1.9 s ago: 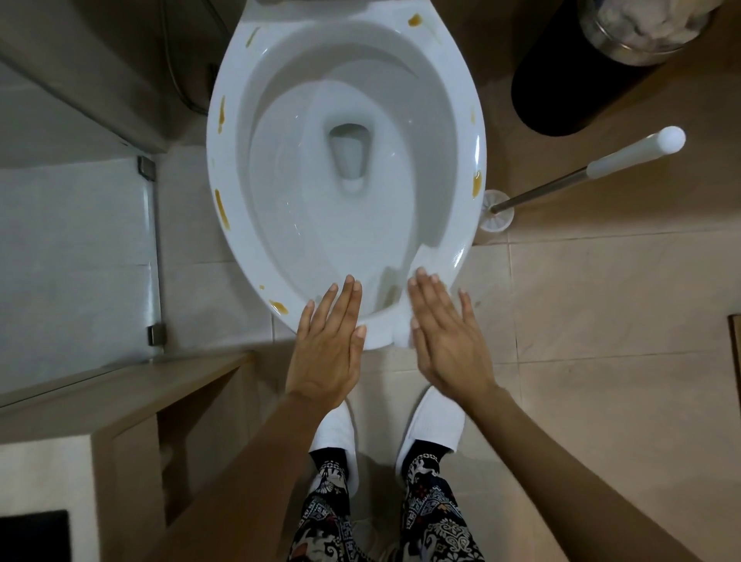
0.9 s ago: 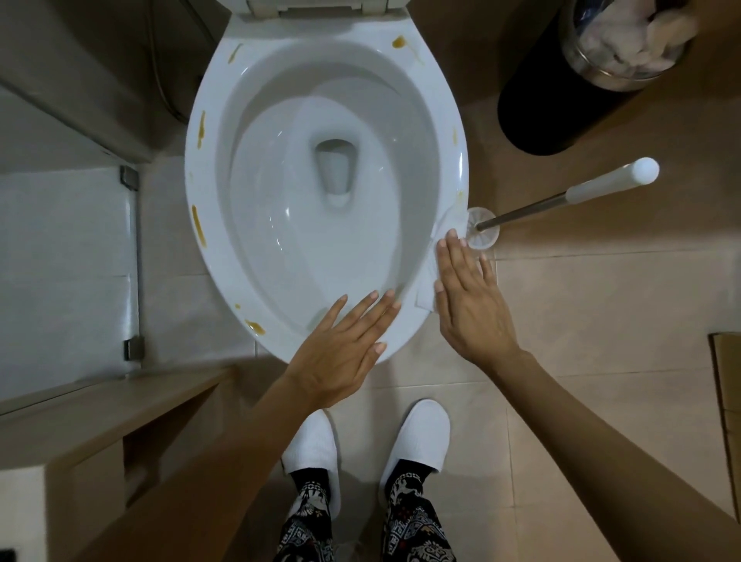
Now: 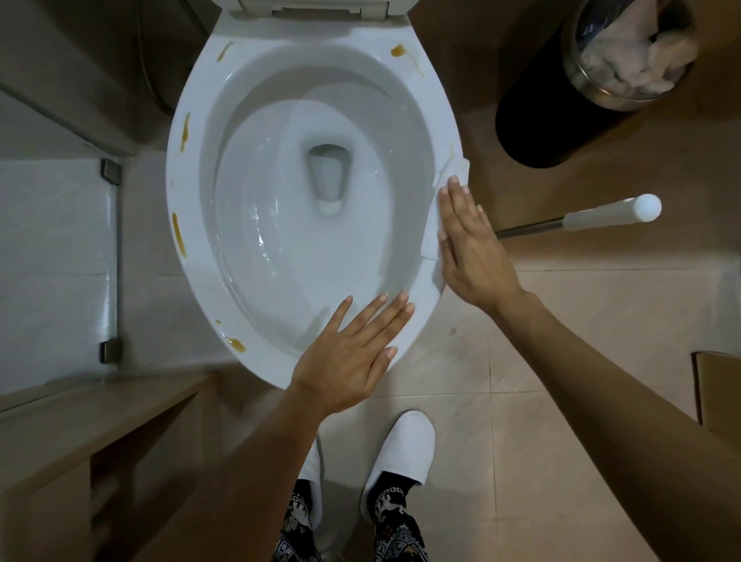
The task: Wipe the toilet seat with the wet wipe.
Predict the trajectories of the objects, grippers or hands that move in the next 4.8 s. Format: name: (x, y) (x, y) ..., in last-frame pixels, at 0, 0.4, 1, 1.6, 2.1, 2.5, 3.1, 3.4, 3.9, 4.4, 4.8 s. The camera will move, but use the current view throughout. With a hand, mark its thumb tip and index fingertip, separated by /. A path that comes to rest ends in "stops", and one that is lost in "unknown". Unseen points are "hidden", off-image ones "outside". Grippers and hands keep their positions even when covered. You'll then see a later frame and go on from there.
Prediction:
white wet wipe: (446, 210) (446, 240) (447, 219) (447, 218) (441, 237) (437, 240) (439, 164) (427, 110) (422, 75) (425, 87) (427, 88)
right hand: (439, 229)/(444, 189) (444, 261)/(444, 218) (441, 241)/(444, 201) (443, 238)/(447, 196) (433, 258)/(439, 216) (429, 262)/(435, 219) (433, 184)/(439, 142) (420, 133)/(426, 90) (425, 102)/(414, 50) (421, 115)/(419, 65) (427, 115)/(417, 62)

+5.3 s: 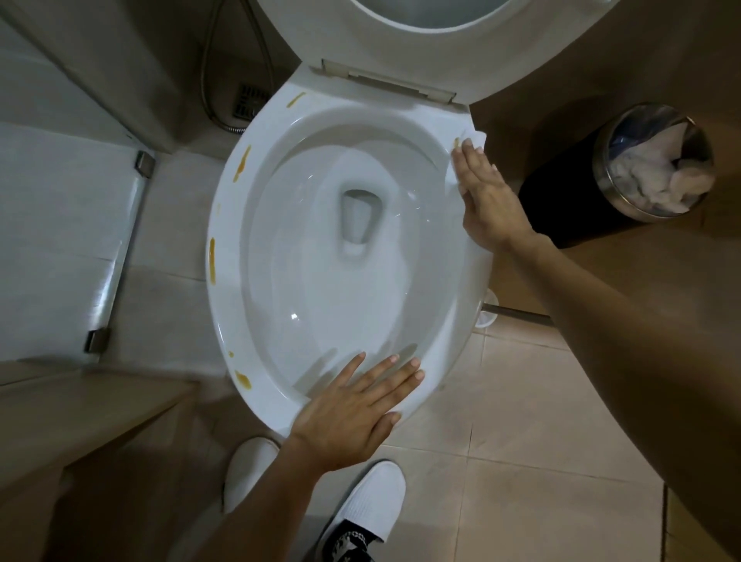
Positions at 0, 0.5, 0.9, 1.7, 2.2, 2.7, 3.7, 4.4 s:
white wet wipe: (469, 167) (463, 170) (411, 129) (465, 164) (475, 166) (470, 262) (463, 316) (418, 386)
left hand: (394, 410)/(414, 366) (395, 411)/(413, 367) (393, 410)/(412, 364) (394, 410)/(413, 366) (394, 408)/(413, 365) (394, 410)/(413, 365) (389, 410)/(407, 369) (331, 447)/(341, 397)
right hand: (475, 189)/(462, 142) (473, 196)/(460, 144) (421, 153)/(405, 101) (474, 201)/(464, 140) (471, 200)/(475, 145) (464, 273)/(474, 234) (451, 329)/(434, 307) (421, 401)/(389, 383)

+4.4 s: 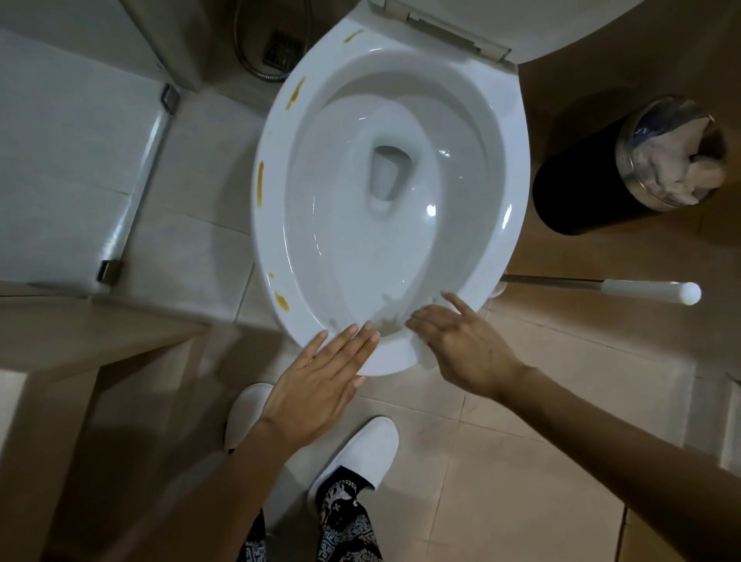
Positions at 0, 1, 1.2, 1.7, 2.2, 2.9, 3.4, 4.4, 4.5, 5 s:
white wet wipe: (440, 330) (470, 298) (490, 261) (491, 253) (497, 228) (504, 196) (501, 178) (497, 146) (491, 137) (483, 119)
left hand: (358, 374)/(370, 330) (371, 369)/(372, 325) (377, 350)/(373, 309) (379, 341)/(378, 299) stops
right hand: (442, 345)/(413, 326) (449, 314)/(450, 288) (463, 283)/(470, 256) (465, 267)/(475, 243) (473, 259)/(486, 226) (497, 218)/(496, 202) (493, 197)/(492, 176) (492, 175)/(479, 142) (491, 163)/(474, 128) (487, 148)/(465, 114)

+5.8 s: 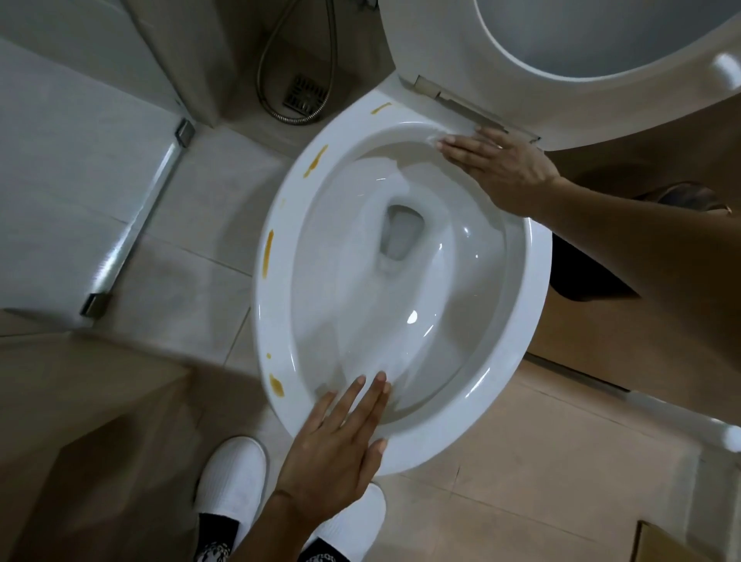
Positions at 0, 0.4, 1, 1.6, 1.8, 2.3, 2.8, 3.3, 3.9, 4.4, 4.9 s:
white wet wipe: (459, 148) (446, 144) (519, 261) (497, 347) (500, 346) (433, 418) (370, 454) (403, 443) (375, 436) (330, 424) (293, 377)
left hand: (379, 440)/(382, 385) (379, 441)/(381, 384) (380, 435)/(379, 383) (376, 434)/(377, 381) (377, 435)/(377, 381) (360, 456)/(357, 395) (337, 462)/(339, 402) (399, 460)/(401, 411) (396, 474)/(391, 421) (370, 457)/(342, 408) (319, 394)/(292, 354)
right hand: (478, 178)/(438, 150) (467, 171)/(425, 144) (516, 286)/(518, 266) (495, 374)/(490, 330) (500, 369)/(502, 325) (426, 442)/(436, 391) (379, 450)/(396, 400) (474, 366)/(503, 332) (486, 310)/(530, 282) stops

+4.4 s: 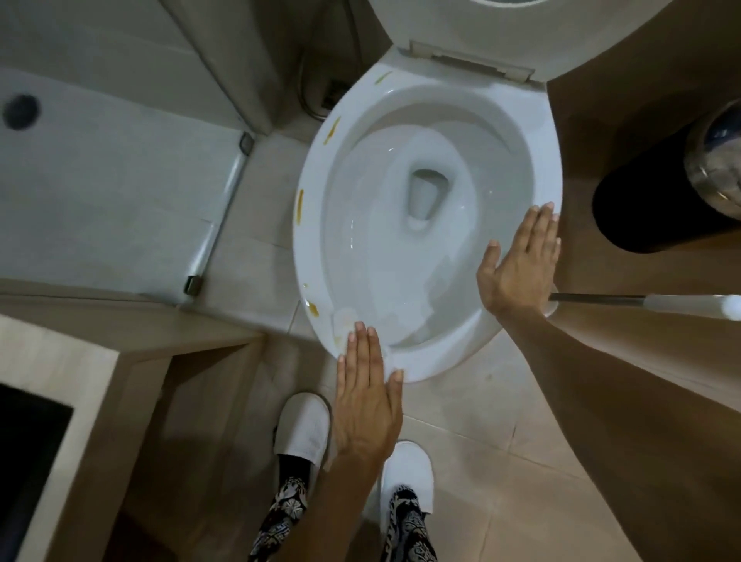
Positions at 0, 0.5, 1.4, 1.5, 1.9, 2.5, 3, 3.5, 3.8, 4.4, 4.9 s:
white wet wipe: (357, 338) (325, 303) (319, 309) (319, 305) (311, 292) (302, 219) (305, 196) (302, 230) (305, 178) (302, 218) (307, 200)
left hand: (391, 365)/(367, 328) (346, 315)/(325, 288) (351, 331)/(326, 298) (351, 330)/(326, 295) (341, 314)/(316, 282) (321, 247)/(302, 209) (321, 226)/(307, 189) (323, 263)/(310, 226) (322, 205)/(309, 169) (328, 248)/(308, 210) (333, 227)/(310, 191)

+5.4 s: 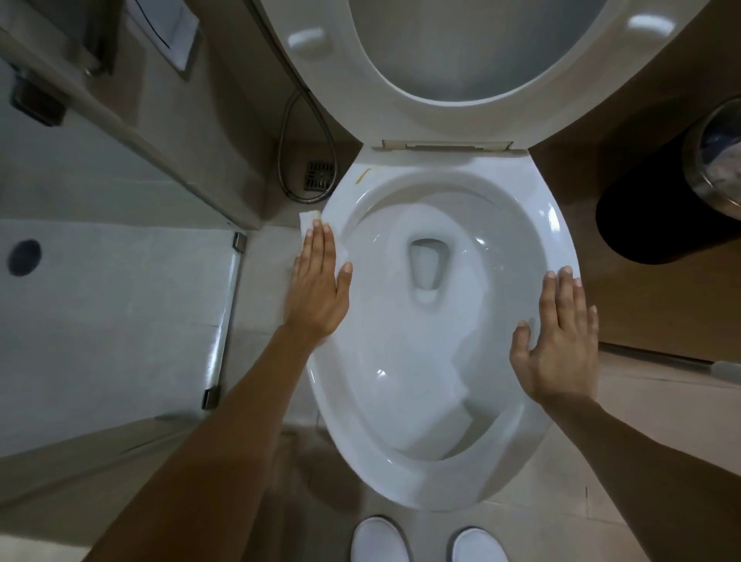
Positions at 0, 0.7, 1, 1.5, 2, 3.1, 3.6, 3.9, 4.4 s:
white wet wipe: (322, 239) (318, 263) (324, 229) (335, 206) (360, 182) (389, 177) (394, 178) (351, 214) (350, 223)
left hand: (344, 262)/(322, 225) (340, 299)/(330, 257) (346, 258)/(337, 219) (359, 227)/(334, 192) (392, 200)/(385, 163) (410, 205)/(404, 163) (403, 210)/(413, 170) (362, 246)/(374, 206) (362, 264)/(376, 220)

